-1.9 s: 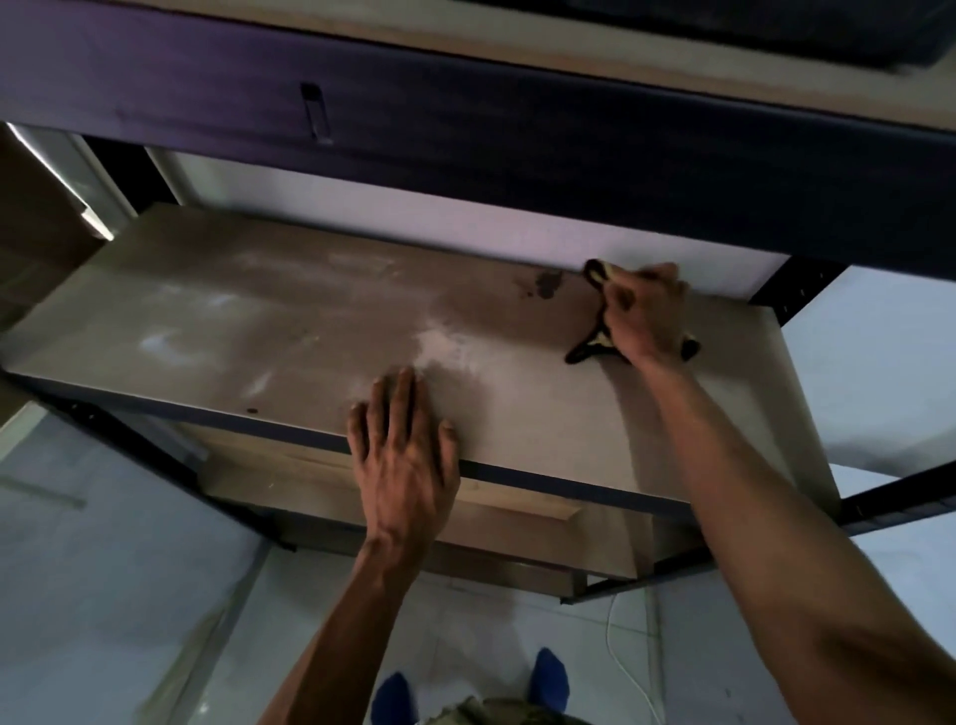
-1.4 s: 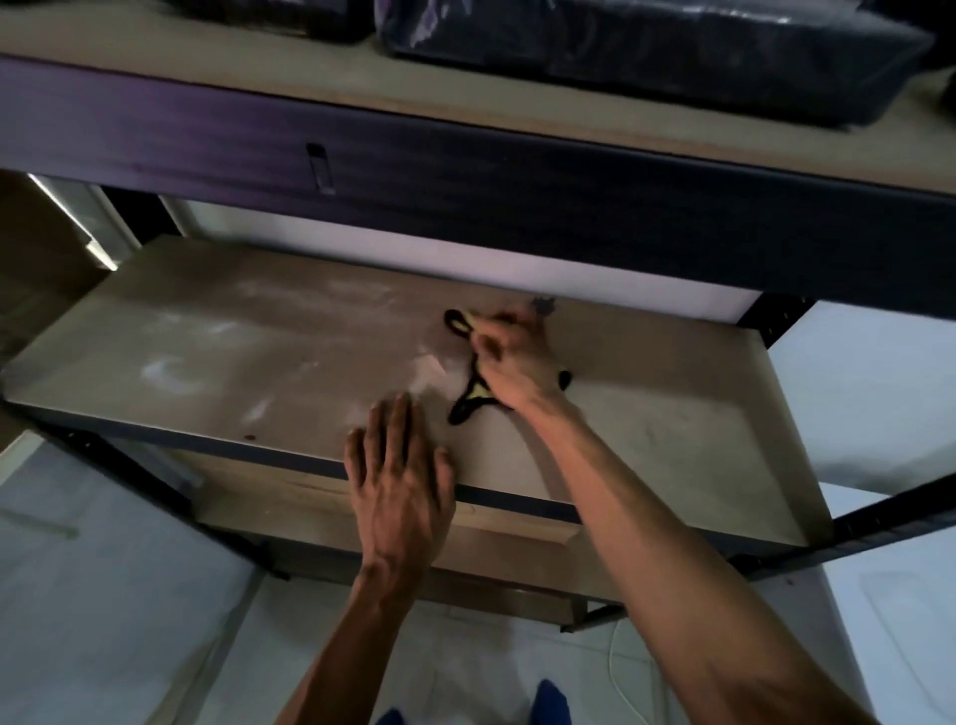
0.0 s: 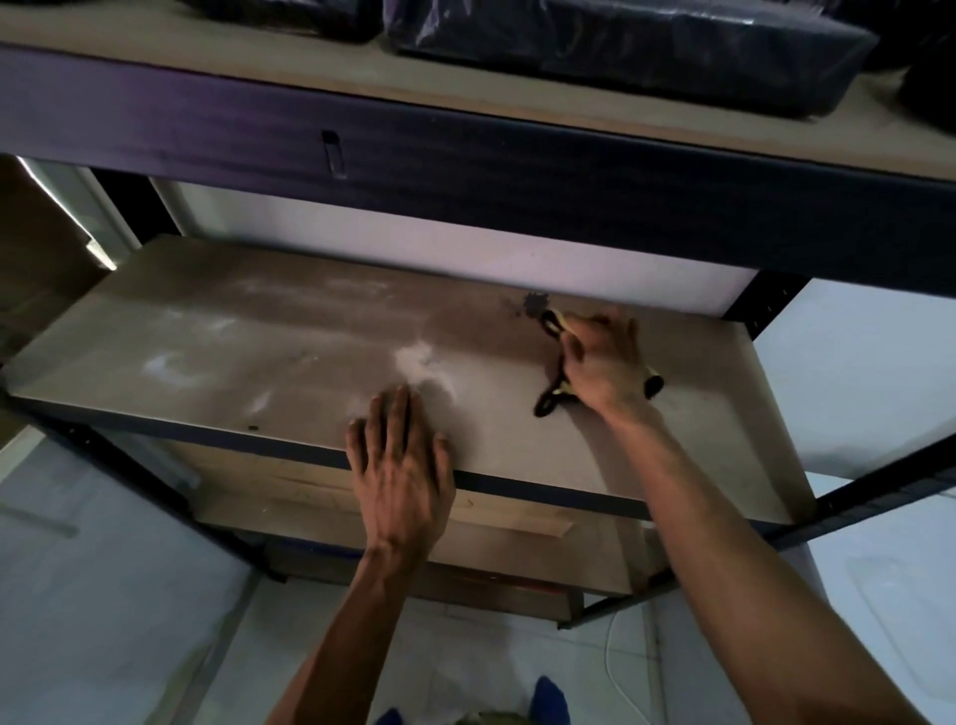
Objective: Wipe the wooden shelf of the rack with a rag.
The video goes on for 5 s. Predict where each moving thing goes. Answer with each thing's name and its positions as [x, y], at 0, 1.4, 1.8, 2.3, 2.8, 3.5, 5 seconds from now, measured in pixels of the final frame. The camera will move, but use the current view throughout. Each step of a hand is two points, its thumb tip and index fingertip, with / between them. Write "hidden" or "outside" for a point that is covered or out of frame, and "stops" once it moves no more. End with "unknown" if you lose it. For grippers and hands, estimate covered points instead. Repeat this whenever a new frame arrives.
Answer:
yellow rag with black trim: [590, 366] [566, 407] [448, 391] [448, 392] [531, 412] [516, 374] [418, 347]
left hand: [437, 432]/[409, 397] [371, 430]/[351, 393] [373, 429]/[357, 392] [377, 426]/[357, 390] [319, 418]/[306, 381] [314, 422]/[303, 391] [273, 402]/[262, 374]
right hand: [569, 335]/[565, 320] [541, 377]/[558, 373] [421, 355]/[424, 339] [421, 369]/[428, 353] [504, 383]/[513, 376] [499, 349]/[509, 344] [389, 326]/[382, 311]

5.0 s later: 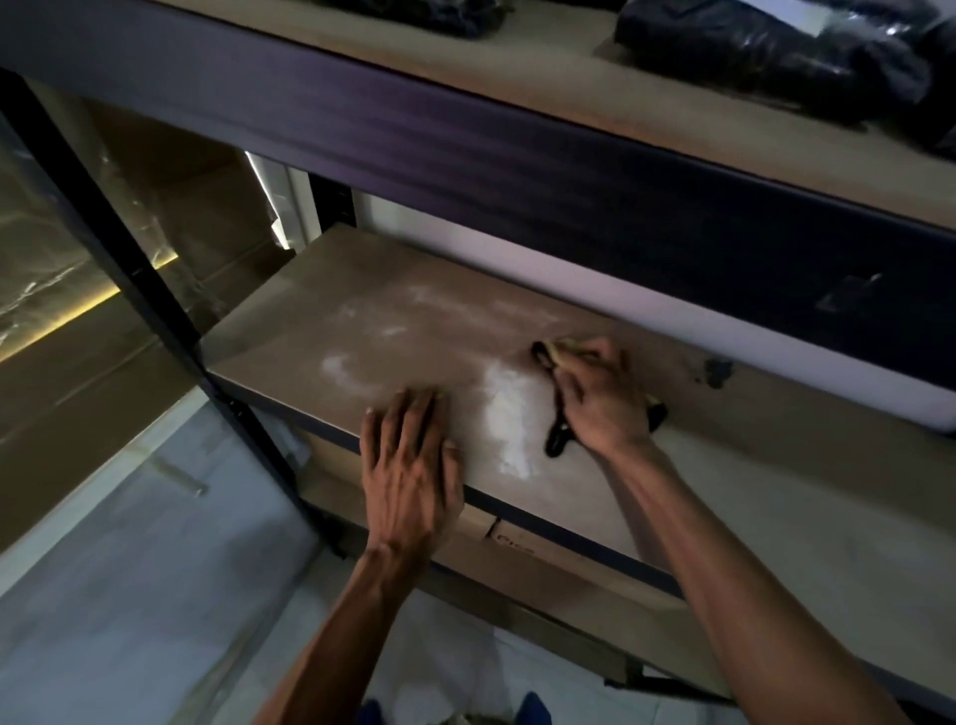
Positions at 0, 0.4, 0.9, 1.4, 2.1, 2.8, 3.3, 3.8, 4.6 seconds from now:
yellow rag with black trim: [589, 398] [632, 508] [568, 433] [517, 425] [527, 420] [528, 397] [514, 388] [575, 348] [526, 342]
left hand: [447, 436]/[432, 397] [446, 441]/[433, 398] [444, 439]/[433, 398] [436, 431]/[421, 393] [413, 429]/[403, 389] stops
right hand: [563, 370]/[554, 350] [616, 508]/[588, 485] [541, 415]/[525, 394] [480, 412]/[475, 391] [496, 398]/[487, 380] [504, 370]/[498, 359] [484, 364]/[483, 356] [557, 328]/[554, 326] [505, 331]/[491, 308]

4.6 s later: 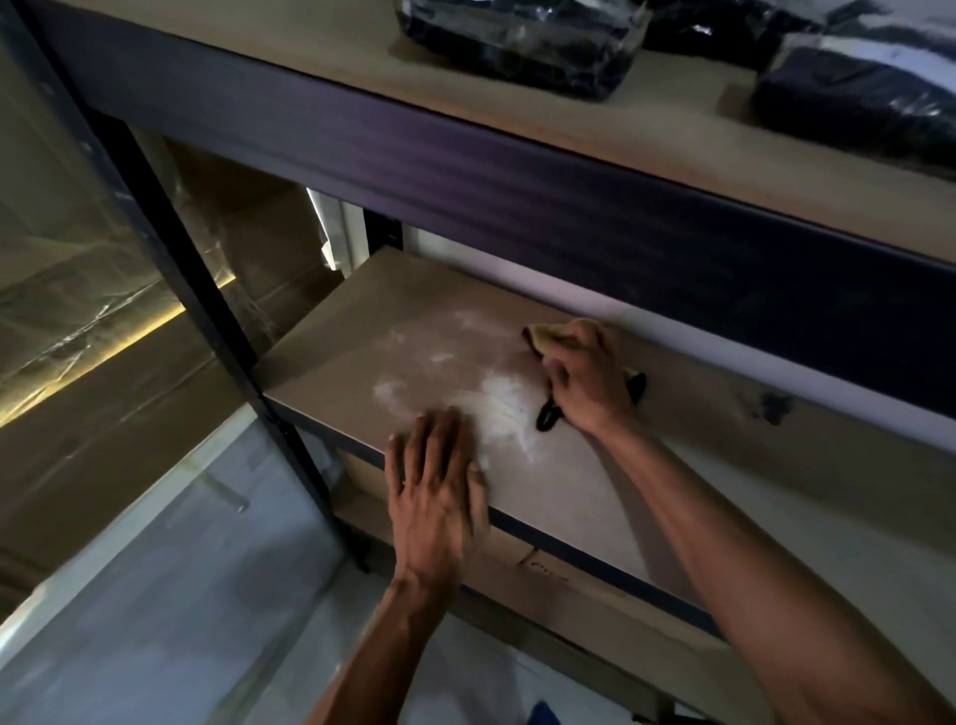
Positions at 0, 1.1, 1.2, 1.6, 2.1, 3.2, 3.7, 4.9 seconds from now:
yellow rag with black trim: [577, 371] [631, 396] [602, 407] [603, 365] [591, 411] [561, 442] [586, 465] [656, 427]
left hand: [470, 459]/[459, 419] [473, 460]/[458, 420] [472, 460]/[458, 422] [472, 459]/[456, 420] [468, 460]/[455, 420] [470, 461]/[453, 421] [508, 488]/[490, 439] [521, 493]/[500, 441]
right hand: [556, 359]/[541, 335] [613, 372]/[615, 374] [576, 391]/[579, 392] [585, 349]/[586, 350] [574, 392]/[568, 383] [539, 421]/[540, 407] [570, 440]/[563, 427] [640, 409]/[642, 400]

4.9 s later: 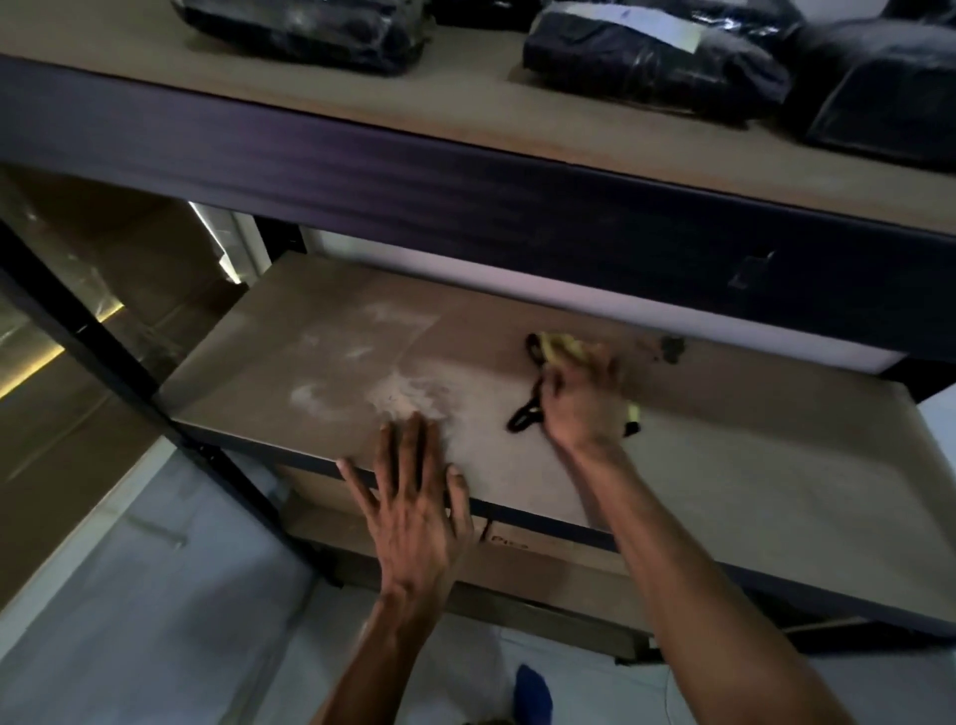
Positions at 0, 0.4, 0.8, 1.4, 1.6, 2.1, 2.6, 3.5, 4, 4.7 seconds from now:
yellow rag with black trim: [571, 384] [598, 386] [448, 404] [437, 378] [495, 327] [442, 356] [432, 384] [490, 387] [417, 387] [413, 398]
left hand: [450, 467]/[426, 423] [396, 451]/[367, 412] [390, 449]/[362, 410] [358, 435]/[334, 399] [360, 435]/[334, 398] [360, 434]/[336, 397] [361, 438]/[333, 398] [361, 436]/[336, 398] [358, 438]/[331, 396] [343, 437]/[318, 396]
right hand: [553, 370]/[556, 362] [579, 364]/[581, 350] [425, 381]/[429, 370] [413, 365]/[412, 361] [485, 316]/[480, 316] [424, 342]/[422, 345] [405, 366]/[400, 362] [468, 364]/[473, 368] [396, 365]/[391, 353] [381, 391]/[372, 372]

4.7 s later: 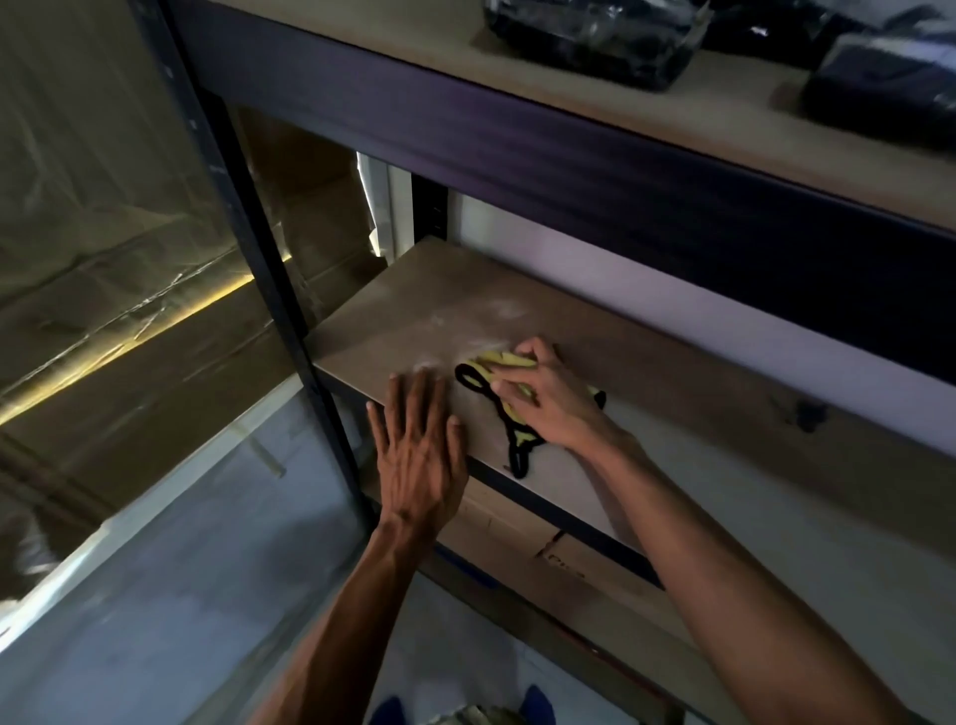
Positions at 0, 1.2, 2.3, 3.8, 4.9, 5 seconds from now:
yellow rag with black trim: [523, 399] [501, 335] [459, 292] [447, 368] [522, 367] [507, 391]
left hand: [455, 419]/[437, 376] [280, 281]/[280, 284] [281, 283]/[285, 299] [283, 288]/[288, 300] stops
right hand: [496, 385]/[489, 364] [480, 327]/[470, 313] [436, 295]/[439, 287] [429, 375]/[415, 363] [504, 367]/[491, 353] [494, 393]/[478, 374]

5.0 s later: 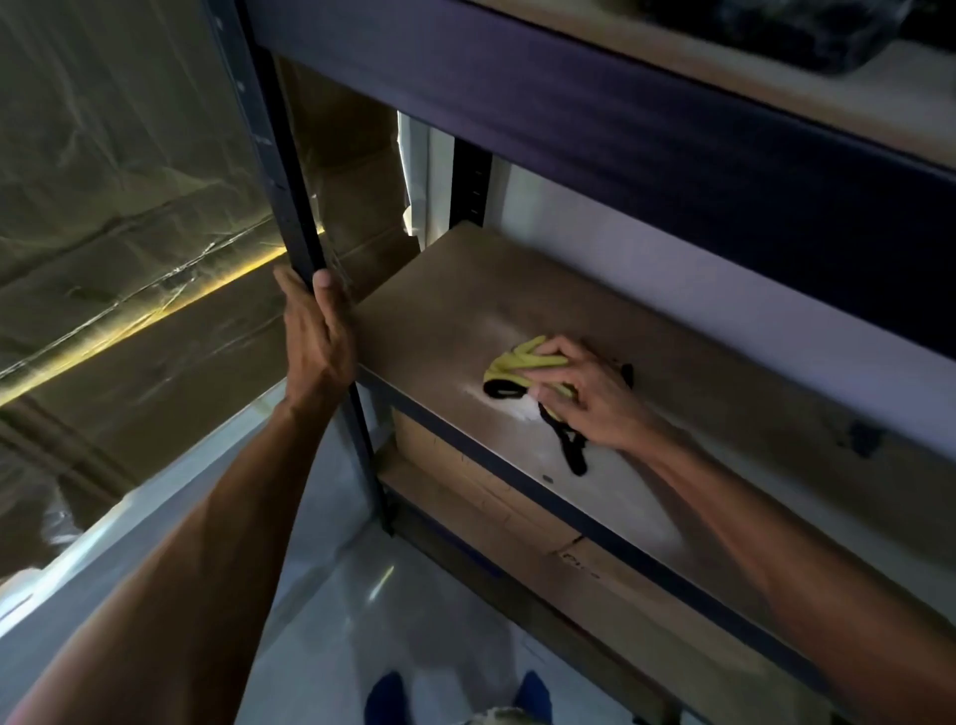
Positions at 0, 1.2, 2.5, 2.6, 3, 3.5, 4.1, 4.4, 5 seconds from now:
yellow rag with black trim: [547, 389] [443, 346] [577, 340] [549, 364] [589, 332] [496, 330] [481, 371] [500, 387] [500, 386]
left hand: [322, 269]/[326, 275] [318, 274]/[323, 285] [321, 273]/[327, 280] [322, 273]/[326, 280] [321, 274]/[333, 286] [320, 278]/[330, 286] [321, 277]/[332, 285] [320, 274]/[329, 287] [368, 293]/[318, 263]
right hand: [534, 389]/[517, 368] [436, 354]/[417, 349] [557, 342]/[542, 323] [533, 368]/[514, 348] [570, 327]/[557, 315] [484, 327]/[471, 312] [453, 353]/[437, 348] [465, 402]/[450, 384] [458, 388]/[452, 378]

